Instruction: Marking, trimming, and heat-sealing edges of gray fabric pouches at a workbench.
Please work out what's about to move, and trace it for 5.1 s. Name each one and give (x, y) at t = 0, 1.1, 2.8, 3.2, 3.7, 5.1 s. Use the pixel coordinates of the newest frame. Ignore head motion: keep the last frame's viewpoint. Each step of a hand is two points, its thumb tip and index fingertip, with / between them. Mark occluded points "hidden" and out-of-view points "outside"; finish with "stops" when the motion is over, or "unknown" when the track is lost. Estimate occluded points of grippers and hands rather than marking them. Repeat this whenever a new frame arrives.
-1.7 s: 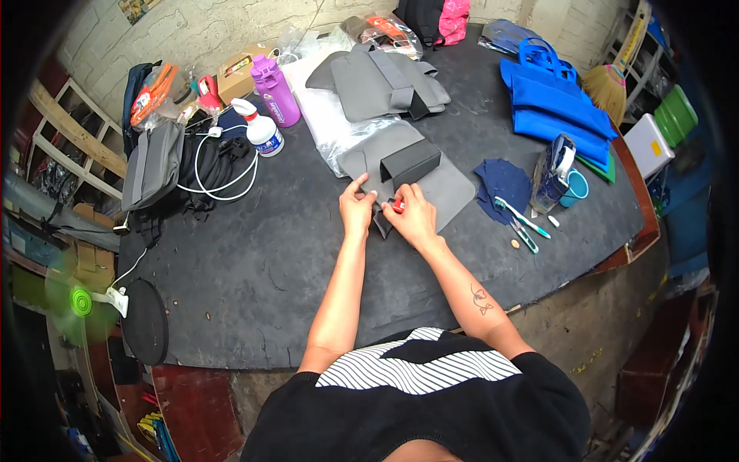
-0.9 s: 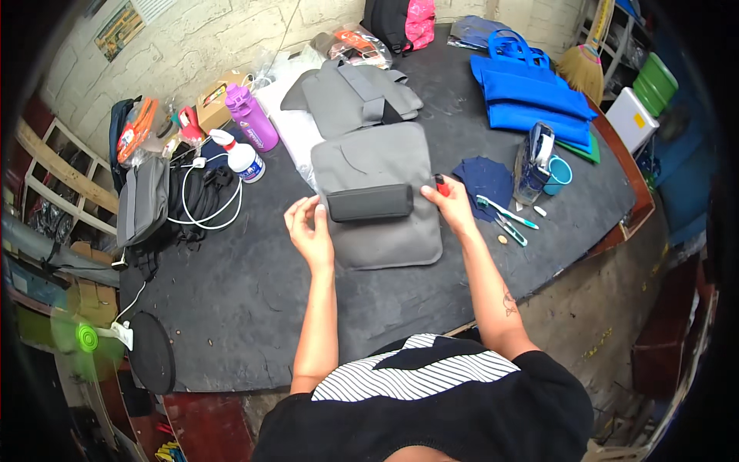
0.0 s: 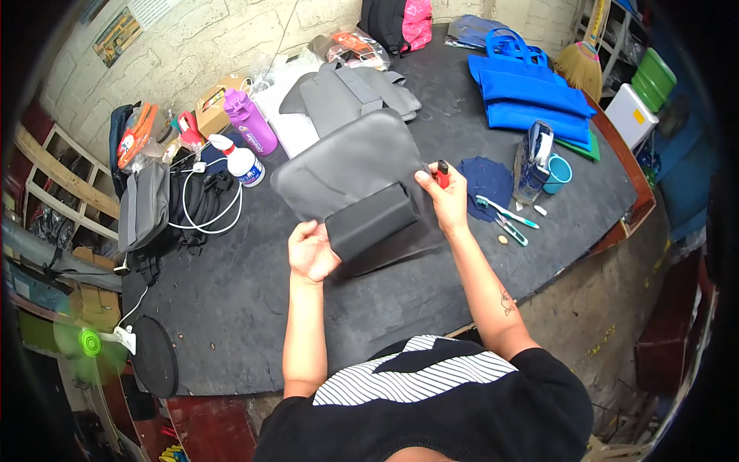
gray fabric pouch panel with black pocket: (363, 201) (350, 234) (350, 246) (348, 247) (347, 247) (355, 207)
red lighter: (442, 176) (396, 237) (441, 250) (441, 250) (441, 250) hidden
teal thread snips: (512, 230) (512, 230) (377, 222) (375, 223) (393, 219) (439, 212)
left hand: (316, 222)/(344, 211) (314, 229)/(335, 227) (362, 228)/(358, 213) (363, 229)/(353, 217) (362, 227)/(360, 217) (381, 216)/(380, 214)
right hand: (416, 175)/(423, 176) (385, 245)/(392, 230) (378, 231)/(381, 225) (377, 232)/(381, 222) (388, 217)/(396, 215) (411, 225)/(418, 215)

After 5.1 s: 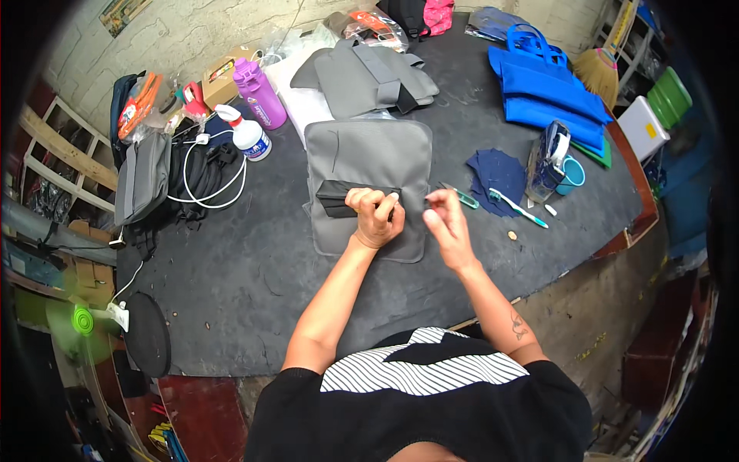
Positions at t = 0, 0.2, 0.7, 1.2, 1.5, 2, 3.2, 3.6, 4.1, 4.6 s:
gray fabric pouch panel with black pocket: (368, 188) (362, 182) (357, 179) (358, 180) (384, 195) (381, 184) (382, 201) (383, 201) (402, 180) (394, 176)
red lighter: hidden (422, 209) (423, 206) (423, 204) (445, 181) (460, 154) (451, 165) (445, 162) (468, 160) (435, 178)
left hand: (395, 200)/(396, 198) (398, 204)/(398, 207) (395, 205)/(392, 219) (395, 204)/(389, 216) (361, 200)/(339, 184) (345, 220)/(363, 210) (379, 229)/(399, 210) (378, 223)/(402, 209) (389, 231)/(403, 197) (406, 213)/(400, 192)
right hand: (426, 212)/(433, 202) (408, 203)/(421, 198) (411, 203)/(424, 196) (409, 199)/(426, 195) (425, 185)/(437, 175) (433, 149)/(441, 158) (426, 160)/(433, 158) (421, 161)/(428, 160) (447, 154)/(453, 155) (425, 178)/(430, 169)

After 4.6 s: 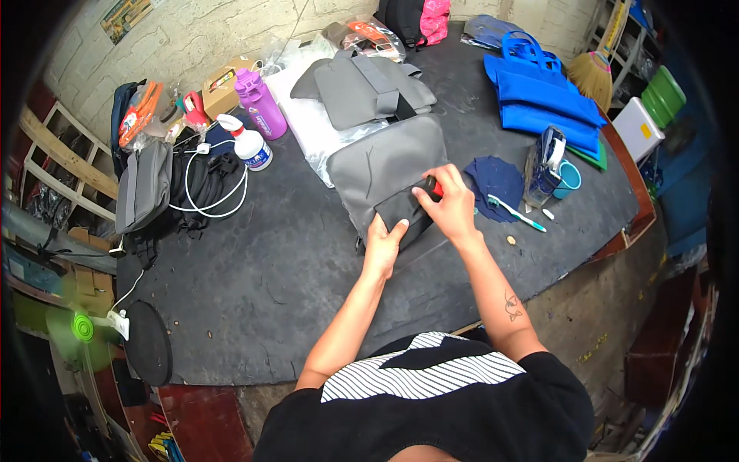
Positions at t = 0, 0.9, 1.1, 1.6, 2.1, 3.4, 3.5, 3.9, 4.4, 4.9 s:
gray fabric pouch panel with black pocket: (394, 185) (392, 176) (393, 172) (391, 173) (390, 174) (383, 233) (383, 235) (384, 235) stops
red lighter: (434, 186) (421, 215) (421, 194) (413, 192) hidden (425, 208) (423, 209) (439, 203) (427, 208) (419, 200)
left hand: (407, 220)/(400, 201) (403, 212)/(399, 193) (405, 212)/(400, 191) (405, 210)/(400, 190) (400, 211)/(395, 192) (364, 228)/(380, 221) (354, 229)/(372, 220) (362, 240)/(364, 223) (364, 241)/(362, 228) (369, 242)/(368, 227)
right hand: (425, 186)/(429, 177) (406, 215)/(405, 200) (407, 195)/(418, 185) (407, 191)/(418, 183) (441, 160)/(452, 160) (404, 209)/(419, 207) (404, 209)/(421, 208) (422, 200)/(425, 208) (408, 210)/(420, 210) (402, 207)/(407, 210)

